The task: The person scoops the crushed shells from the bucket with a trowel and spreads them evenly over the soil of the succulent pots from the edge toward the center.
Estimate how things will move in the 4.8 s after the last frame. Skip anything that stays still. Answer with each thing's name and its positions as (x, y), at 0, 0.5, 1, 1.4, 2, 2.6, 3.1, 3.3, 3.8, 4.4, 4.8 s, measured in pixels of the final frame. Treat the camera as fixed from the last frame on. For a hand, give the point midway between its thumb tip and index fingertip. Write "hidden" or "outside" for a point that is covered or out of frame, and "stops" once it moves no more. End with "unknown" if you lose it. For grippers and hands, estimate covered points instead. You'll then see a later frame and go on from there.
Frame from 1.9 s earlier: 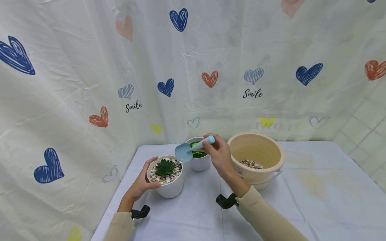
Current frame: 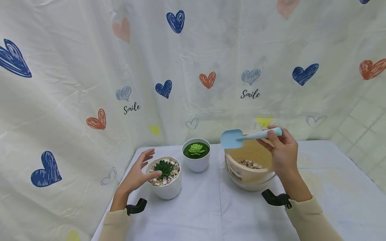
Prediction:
light blue trowel: (250, 137) (262, 143) (257, 148) (253, 149) (247, 155) (247, 156) (248, 156) (249, 156) (250, 154) (253, 151) (257, 148)
left hand: (163, 161) (206, 155) (231, 153) (235, 150) stops
right hand: (273, 129) (277, 133) (264, 138) (256, 141) (254, 143) (253, 144) (254, 144) (255, 143) (258, 140) (268, 133) (276, 133)

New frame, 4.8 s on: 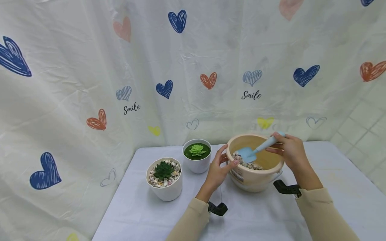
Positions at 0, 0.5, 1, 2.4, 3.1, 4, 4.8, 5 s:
light blue trowel: (259, 149) (261, 147) (263, 146) (259, 140) (245, 138) (235, 138) (232, 138) (230, 139)
left hand: (238, 153) (237, 153) (237, 153) (227, 162) (207, 159) (197, 153) (200, 156) (200, 157)
right hand: (279, 134) (286, 134) (287, 134) (285, 129) (269, 127) (256, 127) (251, 129) (249, 128)

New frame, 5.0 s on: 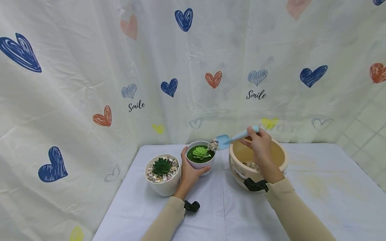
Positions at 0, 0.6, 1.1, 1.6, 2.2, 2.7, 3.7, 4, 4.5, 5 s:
light blue trowel: (234, 139) (233, 139) (233, 139) (232, 139) (232, 139) (231, 138) (231, 136) (232, 136) (234, 134) (258, 133)
right hand: (254, 128) (252, 129) (250, 128) (248, 128) (246, 128) (245, 128) (245, 128) (246, 127) (253, 125) (283, 126)

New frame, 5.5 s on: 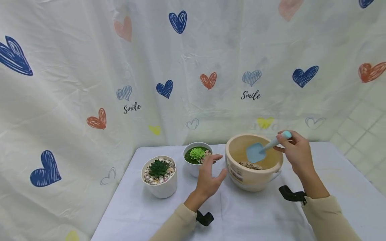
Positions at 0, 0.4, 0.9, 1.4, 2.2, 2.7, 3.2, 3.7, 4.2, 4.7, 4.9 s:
light blue trowel: (267, 147) (259, 150) (253, 151) (250, 154) (250, 156) (250, 157) (251, 157) (251, 156) (253, 152) (258, 149) (260, 147)
left hand: (230, 162) (237, 154) stops
right hand: (283, 134) (265, 139) (259, 141) (256, 144) (256, 146) (256, 147) (256, 144) (261, 139) (268, 135) (280, 133) (283, 133)

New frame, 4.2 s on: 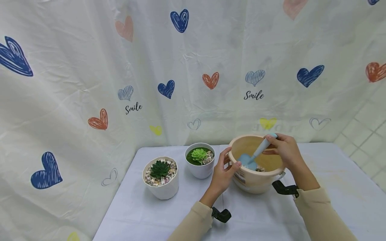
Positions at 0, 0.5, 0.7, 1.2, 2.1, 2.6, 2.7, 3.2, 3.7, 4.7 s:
light blue trowel: (256, 153) (261, 150) (263, 149) (264, 148) (266, 146) (267, 145) (267, 145) (261, 140) (246, 140) (238, 140)
left hand: (241, 155) (240, 154) (240, 154) (240, 154) (240, 154) (239, 158) (237, 158) (215, 153) (206, 153) (202, 157)
right hand: (271, 136) (284, 135) (287, 134) (289, 135) (290, 135) (291, 134) (291, 134) (287, 128) (271, 129) (259, 129)

